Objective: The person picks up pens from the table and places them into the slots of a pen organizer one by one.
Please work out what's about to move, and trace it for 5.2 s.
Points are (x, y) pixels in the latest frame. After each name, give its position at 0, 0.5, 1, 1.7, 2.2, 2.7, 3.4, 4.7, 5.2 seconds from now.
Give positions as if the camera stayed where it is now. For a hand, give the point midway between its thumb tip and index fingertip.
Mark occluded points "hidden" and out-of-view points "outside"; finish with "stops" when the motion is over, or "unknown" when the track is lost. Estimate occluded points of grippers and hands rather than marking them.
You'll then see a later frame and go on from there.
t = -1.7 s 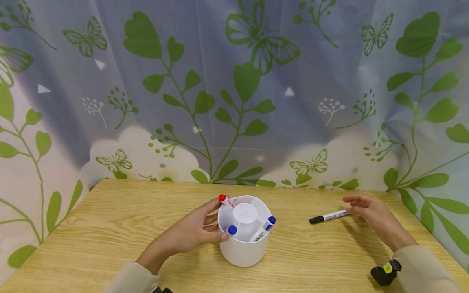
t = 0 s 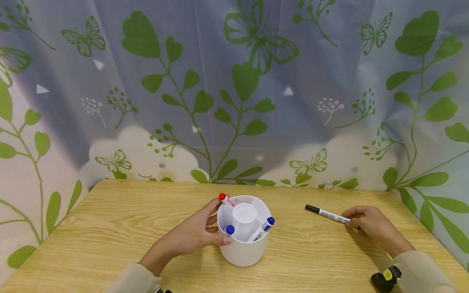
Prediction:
black-capped white marker: (328, 214) (328, 215) (327, 214) (331, 211) (331, 206) (329, 205) (315, 200) (281, 202) (272, 210)
right hand: (338, 214) (337, 217) (337, 215) (335, 209) (332, 199) (330, 190) (324, 179) (290, 179) (281, 187)

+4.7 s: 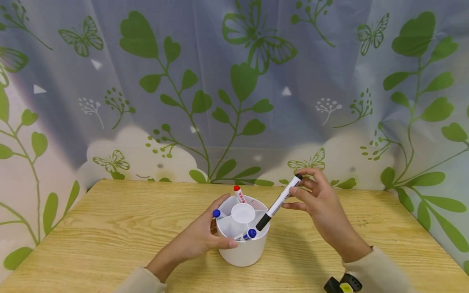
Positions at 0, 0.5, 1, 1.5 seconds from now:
black-capped white marker: (279, 202) (270, 210) (266, 213) (263, 218)
right hand: (288, 179) (279, 187) (270, 193) (266, 201)

